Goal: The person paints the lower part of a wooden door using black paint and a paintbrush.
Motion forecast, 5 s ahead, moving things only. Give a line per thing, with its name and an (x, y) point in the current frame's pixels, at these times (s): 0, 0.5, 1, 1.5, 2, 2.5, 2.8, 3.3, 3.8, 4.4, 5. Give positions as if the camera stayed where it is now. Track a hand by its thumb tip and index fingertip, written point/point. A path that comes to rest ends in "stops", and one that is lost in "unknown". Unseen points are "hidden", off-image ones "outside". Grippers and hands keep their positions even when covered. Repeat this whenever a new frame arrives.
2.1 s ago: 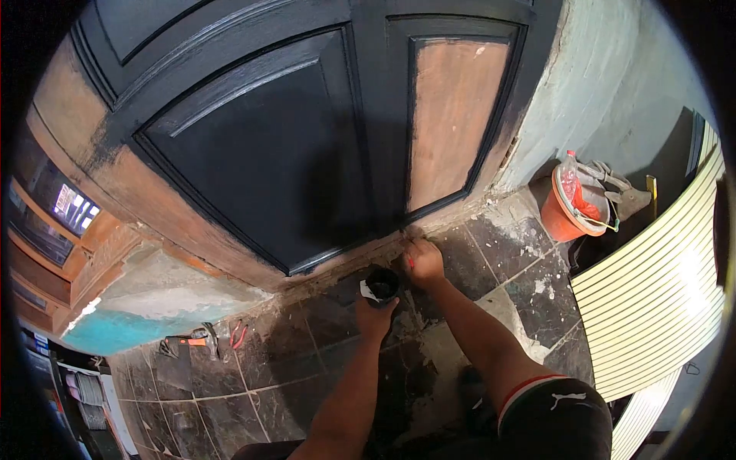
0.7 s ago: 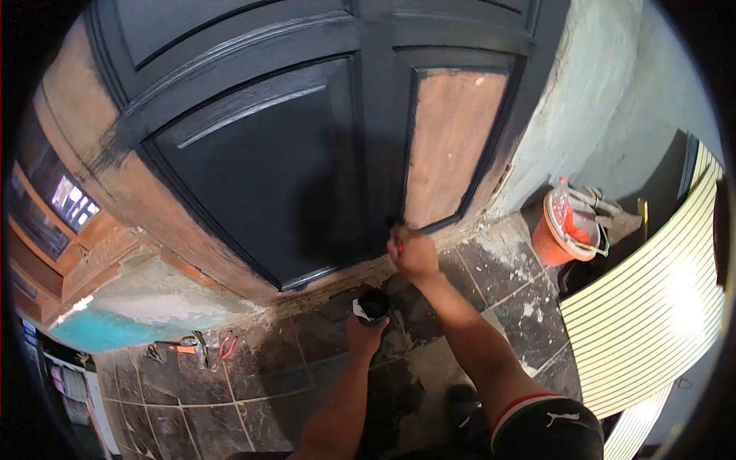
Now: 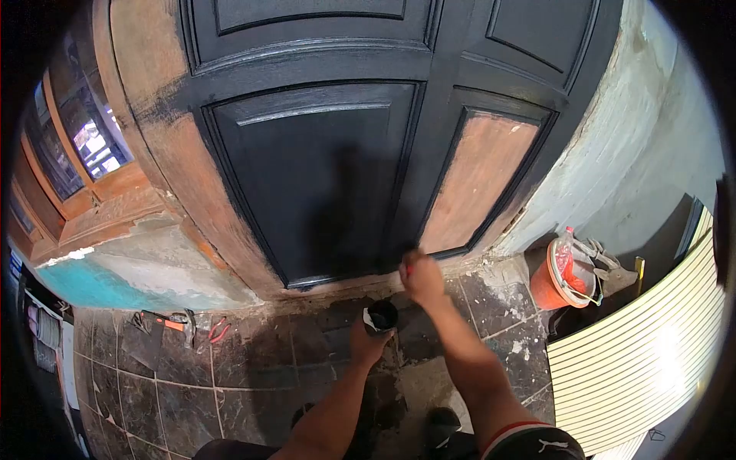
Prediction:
red-tipped paintbrush: (409, 262) (426, 226) (440, 220) (414, 281) (448, 274) (468, 264) (423, 276) (452, 268) (451, 271) (408, 278) (406, 278)
left hand: (393, 331)/(371, 308) (393, 333)/(370, 311) (393, 332)/(370, 311) (389, 332)/(369, 312) (383, 333)/(364, 314) (390, 334)/(373, 313) (383, 336)/(369, 316) (390, 339)/(373, 318) (399, 336)/(381, 315) (397, 337)/(382, 317) (387, 335)/(369, 316)
right hand: (403, 263)/(407, 259) (418, 234)/(420, 224) (431, 219)/(431, 210) (409, 282)/(407, 277) (460, 274)/(454, 269) (475, 266)/(469, 261) (429, 278)/(421, 275) (460, 272)/(455, 266) (457, 275)/(451, 269) (418, 279)/(410, 276) (424, 278)/(418, 277)

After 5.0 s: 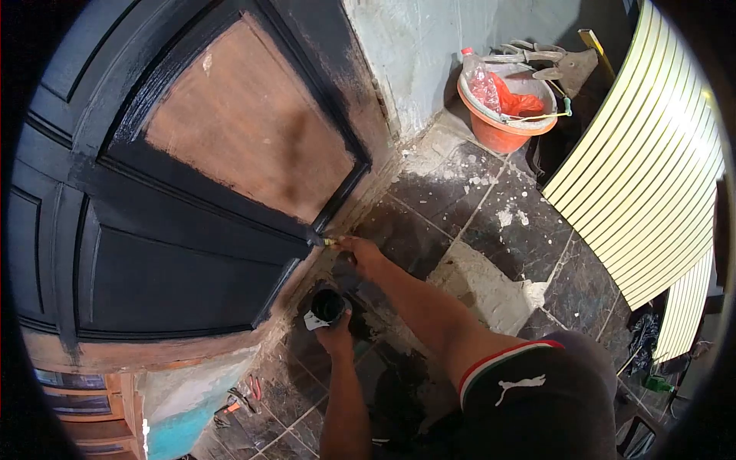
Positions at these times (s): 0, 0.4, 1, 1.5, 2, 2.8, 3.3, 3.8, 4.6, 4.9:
small container of black paint: (328, 307) (323, 309) (312, 314) (317, 310) (318, 310) (316, 309) (313, 311) (331, 275) (326, 237) (330, 255)
red-tipped paintbrush: (329, 242) (368, 190) (360, 205) (366, 184) (326, 249) (351, 211) (320, 251) (403, 162) (291, 213) (319, 241)
left hand: (347, 310)/(323, 304) (344, 311)/(317, 304) (333, 316)/(306, 310) (338, 314)/(312, 306) (338, 312)/(315, 306) (334, 312)/(311, 306) (329, 312)/(307, 308) (349, 282)/(328, 272) (350, 247)/(304, 237) (357, 255)/(308, 249)
right hand: (345, 228)/(341, 230) (377, 191)/(368, 188) (365, 207)/(358, 203) (375, 176)/(367, 179) (332, 246)/(330, 248) (344, 214)/(345, 213) (314, 252)/(315, 245) (394, 156)/(406, 158) (287, 223)/(291, 210) (320, 250)/(323, 237)

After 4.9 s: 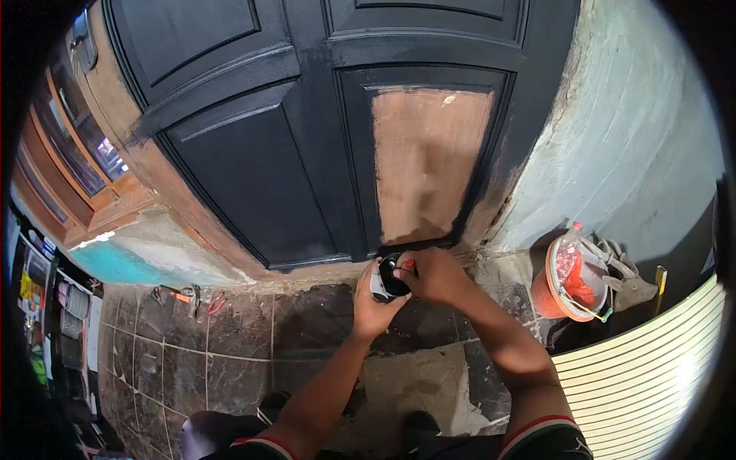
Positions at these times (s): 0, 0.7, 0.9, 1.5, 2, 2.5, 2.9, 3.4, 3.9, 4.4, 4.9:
small container of black paint: (390, 279) (386, 264) (396, 249) (407, 255) (414, 279) (393, 273) (396, 276) (393, 276) (393, 275) (386, 263) (382, 268)
red-tipped paintbrush: (401, 267) (422, 248) (437, 235) (545, 131) (525, 138) (531, 155) (479, 224) (507, 178) (515, 166) (461, 261) (473, 236)
left hand: (407, 295)/(380, 262) (406, 280)/(381, 252) (415, 268)/(391, 238) (417, 278)/(404, 246) (422, 305)/(414, 273) (404, 297)/(397, 269) (404, 301)/(398, 272) (400, 300)/(393, 271) (401, 301)/(394, 272) (397, 289)/(388, 260) (388, 293)/(380, 263)
right hand: (398, 273)/(405, 267) (419, 251)/(424, 249) (436, 235)/(438, 237) (545, 129)/(540, 124) (519, 132)/(519, 127) (530, 152)/(524, 148) (480, 228)/(478, 224) (509, 184)/(507, 175) (516, 164)/(508, 162) (459, 253)/(462, 252) (473, 233)/(471, 230)

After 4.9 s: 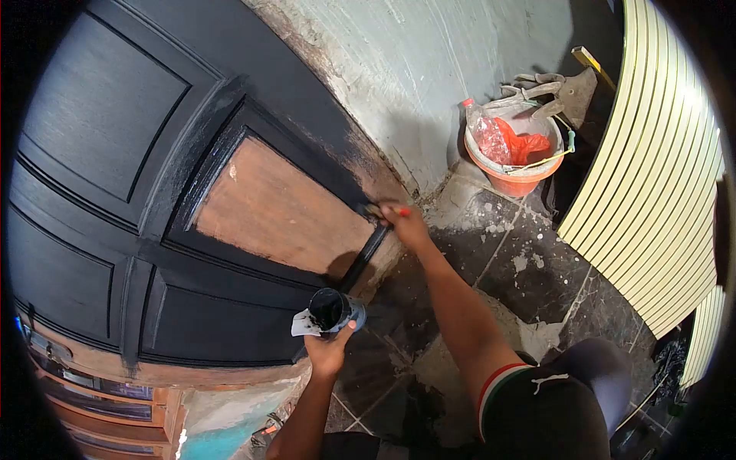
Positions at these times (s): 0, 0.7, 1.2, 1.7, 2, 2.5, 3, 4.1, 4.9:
small container of black paint: (331, 310) (332, 310) (335, 309) (336, 307) (335, 309) (333, 311) (332, 324) (378, 303) (365, 305)
red-tipped paintbrush: (385, 210) (402, 236) (396, 229) (381, 213) (373, 210) (303, 169) (315, 128) (338, 169) (353, 176)
left hand: (351, 324)/(329, 307) (353, 322)/(331, 306) (356, 321)/(332, 304) (356, 320)/(335, 304) (357, 321)/(333, 304) (356, 323)/(330, 304) (356, 337)/(331, 321) (393, 318)/(373, 297) (381, 319)/(362, 299)
right hand: (382, 210)/(380, 208) (396, 234)/(400, 231) (393, 227)/(391, 226) (378, 212)/(376, 208) (365, 209)/(369, 209) (307, 172)/(308, 169) (307, 128)/(311, 128) (328, 176)/(329, 173) (349, 176)/(349, 177)

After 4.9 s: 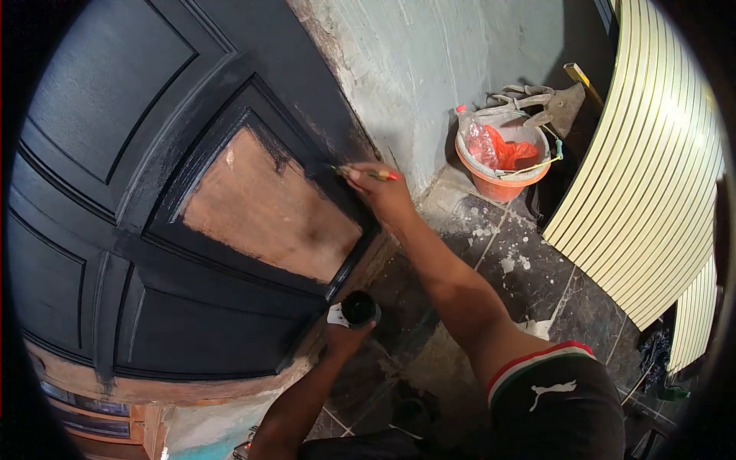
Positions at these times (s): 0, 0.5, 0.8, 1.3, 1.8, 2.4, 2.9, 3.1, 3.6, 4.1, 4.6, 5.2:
red-tipped paintbrush: (357, 172) (364, 191) (388, 228) (396, 228) (393, 219) (398, 229) (397, 226) (368, 191) (389, 209) (318, 125) (302, 100) (183, 224)
right hand: (353, 171)/(351, 173) (354, 193)/(354, 191) (380, 229)/(381, 225) (389, 227)/(390, 226) (383, 219)/(387, 220) (395, 225)/(400, 231) (389, 219)/(390, 227) (355, 179)/(361, 198) (381, 199)/(388, 214) (311, 105)/(312, 122) (293, 81)/(294, 101) (160, 217)/(174, 218)

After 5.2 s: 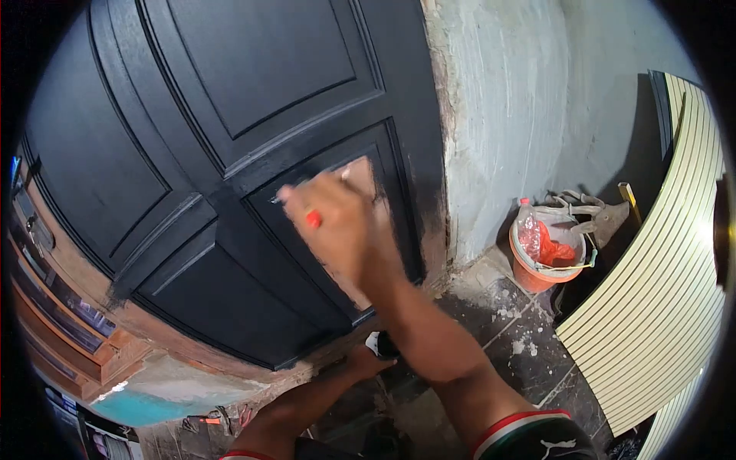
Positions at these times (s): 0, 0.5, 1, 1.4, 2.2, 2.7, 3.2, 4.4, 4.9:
small container of black paint: (384, 345) (386, 347) (389, 348) (396, 346) (400, 332) (398, 327) (398, 327) (397, 328) (396, 334)
red-tipped paintbrush: (306, 212) (332, 225) (384, 193) (367, 173) (279, 196) (285, 198) (277, 202) (276, 223) (412, 164)
left hand: (396, 360)/(381, 337) (391, 367)/(377, 350) (395, 366)/(384, 342) (401, 362)/(390, 339) (405, 353)/(395, 317) (400, 349)/(388, 314) (401, 348)/(386, 312) (398, 347)/(390, 315) (400, 351)/(388, 320)
right hand: (288, 196)/(300, 202) (320, 204)/(317, 191) (370, 176)/(370, 168) (349, 161)/(359, 164) (263, 196)/(278, 195) (264, 201)/(278, 200) (259, 206)/(271, 205) (251, 221)/(262, 215) (411, 150)/(411, 160)

